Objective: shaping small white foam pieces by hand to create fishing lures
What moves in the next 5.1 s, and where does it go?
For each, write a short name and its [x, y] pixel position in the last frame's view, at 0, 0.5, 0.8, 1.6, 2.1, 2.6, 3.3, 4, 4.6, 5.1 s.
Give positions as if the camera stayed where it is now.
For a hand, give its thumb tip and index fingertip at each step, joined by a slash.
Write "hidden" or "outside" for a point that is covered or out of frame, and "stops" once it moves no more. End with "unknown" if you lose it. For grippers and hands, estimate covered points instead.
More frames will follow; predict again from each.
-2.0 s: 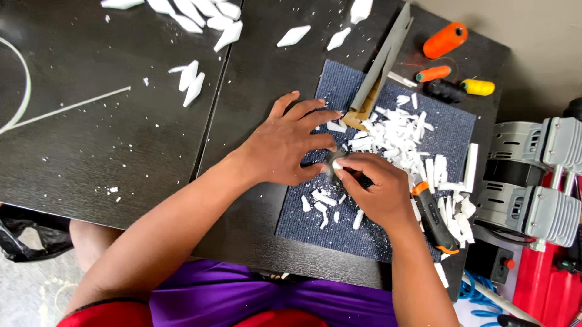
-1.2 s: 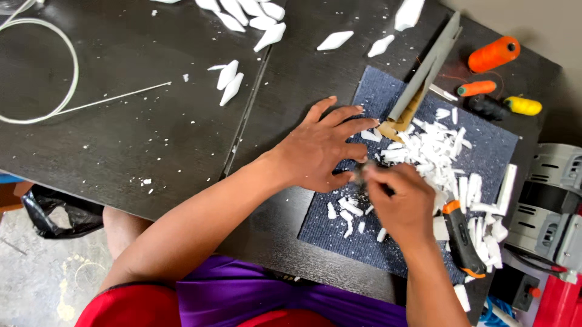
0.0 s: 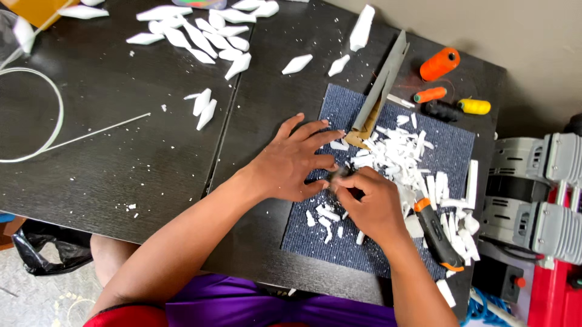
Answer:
small white tapered foam piece: [333, 184] [339, 176] [341, 174] [340, 180] [355, 179] [351, 180] [349, 184] [338, 180] stops
right hand: [340, 185]/[338, 188] [345, 185]/[341, 187] [347, 178]/[344, 179] [342, 184]/[342, 183] [364, 180]/[355, 165] [352, 191]/[353, 169] [356, 186]/[353, 172] [339, 186]/[340, 174] [339, 191]/[340, 171] [334, 189]/[345, 174]

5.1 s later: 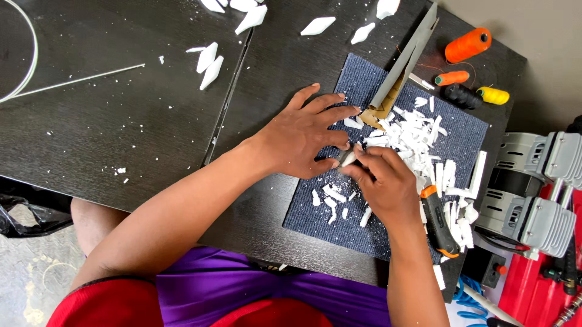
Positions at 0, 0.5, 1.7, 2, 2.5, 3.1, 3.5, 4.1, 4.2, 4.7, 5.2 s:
small white tapered foam piece: [348, 159] [347, 158] [350, 158] [351, 162] [355, 164] [355, 163] [355, 161] [364, 160] [364, 155] [362, 145] [359, 139]
small scrap of sandpaper: [342, 157] [343, 156] [342, 160] [342, 162] [344, 161] [343, 161] [343, 160] [352, 156] [353, 156] [361, 153] [370, 153]
left hand: [335, 162]/[341, 147] [335, 163]/[341, 148] [336, 162]/[340, 147] [336, 163]/[340, 147] [334, 162]/[340, 147] [334, 162]/[340, 148] [335, 162]/[343, 146] [365, 167]/[369, 156] [361, 160]/[369, 151] [355, 149]/[374, 135] [357, 145]/[366, 132]
right hand: [343, 169]/[355, 154] [351, 165]/[353, 156] [357, 168]/[347, 165] [352, 169]/[345, 165] [349, 168]/[353, 158] [350, 169]/[356, 155] [354, 166]/[356, 152] [383, 162]/[370, 160] [378, 154]/[378, 142] [361, 160]/[358, 152] [386, 158]/[379, 149]

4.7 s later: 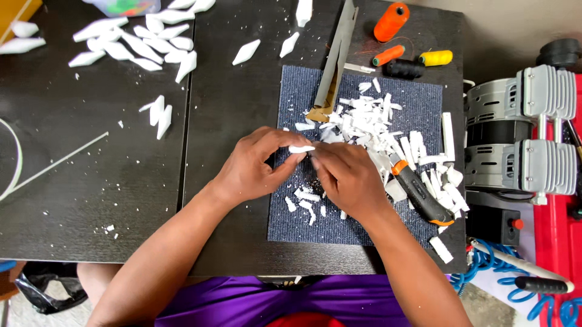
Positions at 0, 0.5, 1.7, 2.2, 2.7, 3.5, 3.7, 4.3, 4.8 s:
small scrap of sandpaper: [312, 154] [321, 152] [312, 151] [305, 147] [304, 146] [303, 149] stops
left hand: [299, 154]/[306, 138] [300, 150]/[302, 136] [302, 162]/[305, 154] [301, 158]/[298, 160] stops
right hand: [314, 161]/[310, 155] [339, 152]/[327, 146] [321, 164]/[317, 157] [313, 165]/[307, 156] [314, 159]/[305, 151] [311, 165]/[303, 157] [313, 173]/[306, 164] [313, 167]/[304, 167] [314, 167]/[307, 169]

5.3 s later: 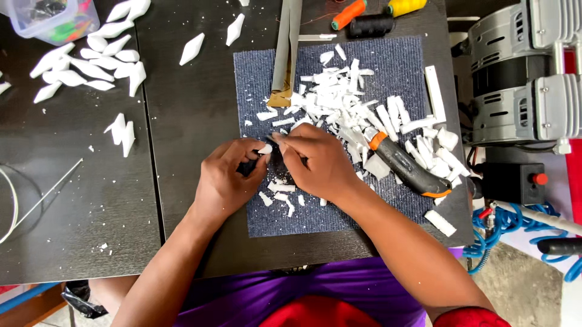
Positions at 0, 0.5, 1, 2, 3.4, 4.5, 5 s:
right hand: [284, 145]/[275, 143] [278, 153]/[272, 149] [279, 156]/[272, 155] [279, 163]/[271, 161] [273, 155]/[271, 155] [278, 162]/[279, 163] [279, 159]/[276, 160]

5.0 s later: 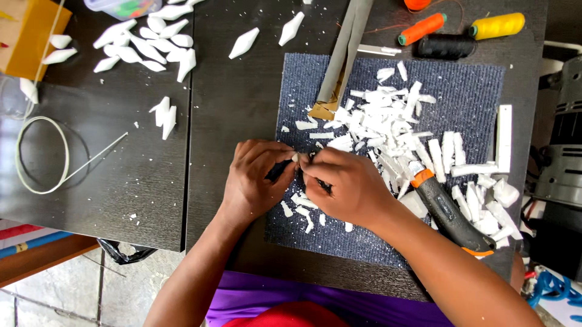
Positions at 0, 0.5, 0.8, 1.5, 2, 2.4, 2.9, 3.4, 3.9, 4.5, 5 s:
right hand: [308, 176]/[304, 176] [306, 171]/[301, 168] [308, 173]/[304, 172] [309, 168]/[300, 161] [310, 171]/[302, 167] [308, 173]/[306, 171] [306, 167]/[301, 161] [306, 169]/[302, 163] [309, 169]/[296, 157] [307, 169]/[298, 163] [309, 179]/[301, 169]

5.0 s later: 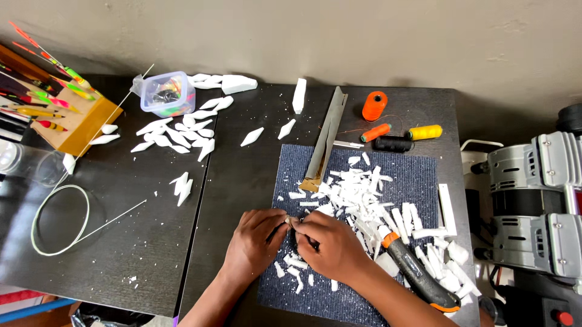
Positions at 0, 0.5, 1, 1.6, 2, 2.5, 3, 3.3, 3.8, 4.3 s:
right hand: [299, 238]/[293, 230] [298, 238]/[293, 238] [293, 233]/[289, 226] [292, 233]/[289, 224] [296, 234]/[295, 237] [298, 235]/[297, 236] [297, 229]/[293, 228] [299, 229]/[294, 229] [298, 227]/[292, 226] [306, 222]/[296, 222]

